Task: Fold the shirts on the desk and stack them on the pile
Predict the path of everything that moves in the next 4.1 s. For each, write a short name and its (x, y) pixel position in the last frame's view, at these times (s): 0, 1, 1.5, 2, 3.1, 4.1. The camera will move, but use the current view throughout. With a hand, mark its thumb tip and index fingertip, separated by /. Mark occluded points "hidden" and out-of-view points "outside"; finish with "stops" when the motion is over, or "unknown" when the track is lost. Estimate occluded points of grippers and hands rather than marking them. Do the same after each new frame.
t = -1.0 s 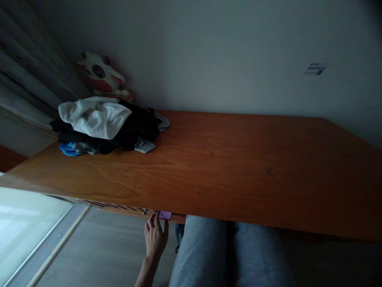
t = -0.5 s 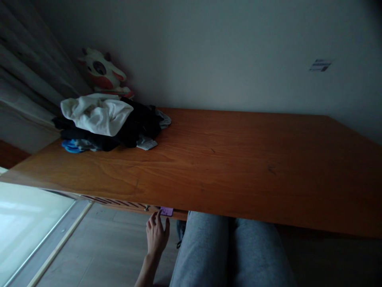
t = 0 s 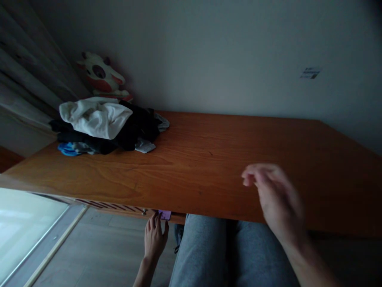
left hand: (165, 221)/(162, 213) (171, 216)/(164, 214) (170, 236)/(163, 224) (159, 256)/(162, 252) (176, 134)/(175, 130) (136, 120)/(137, 123)
right hand: (249, 172)/(242, 173) (221, 170)/(220, 171) (222, 170)/(221, 171) (221, 170)/(221, 172) (217, 137)/(220, 149) (219, 137)/(220, 149)

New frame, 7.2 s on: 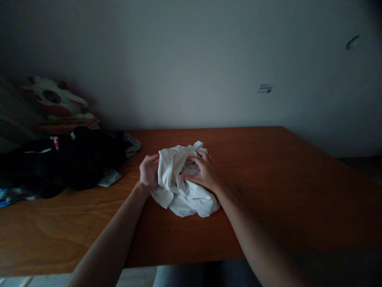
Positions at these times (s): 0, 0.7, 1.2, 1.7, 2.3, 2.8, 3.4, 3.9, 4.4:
white T-shirt with dark print: (182, 180) (184, 183) (184, 180) (179, 166) (180, 162) (182, 164) (177, 176) (178, 173) (175, 177)
right hand: (180, 178)/(186, 162) (176, 174)/(181, 173) (202, 150)/(199, 154) (226, 146)/(226, 142) (217, 150)/(216, 147) (205, 161)/(209, 152) (206, 163)/(210, 156) (226, 148)/(225, 144) (214, 153)/(211, 152)

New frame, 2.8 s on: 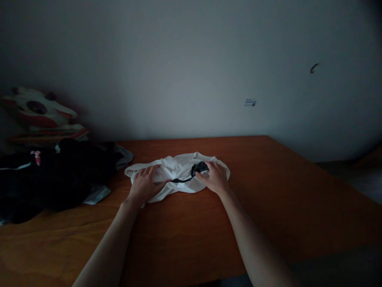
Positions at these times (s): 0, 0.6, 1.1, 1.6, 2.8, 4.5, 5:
white T-shirt with dark print: (177, 175) (172, 189) (172, 185) (169, 190) (168, 193) (169, 191) (169, 190)
left hand: (166, 179)/(159, 168) (153, 164)/(150, 167) (135, 167)/(134, 156) (148, 166)/(152, 176) unknown
right hand: (199, 171)/(203, 162) (200, 173)/(204, 166) (219, 158)/(218, 154) (208, 163)/(205, 162) (204, 165)/(207, 170) (226, 161)/(223, 153) (225, 156)/(222, 164)

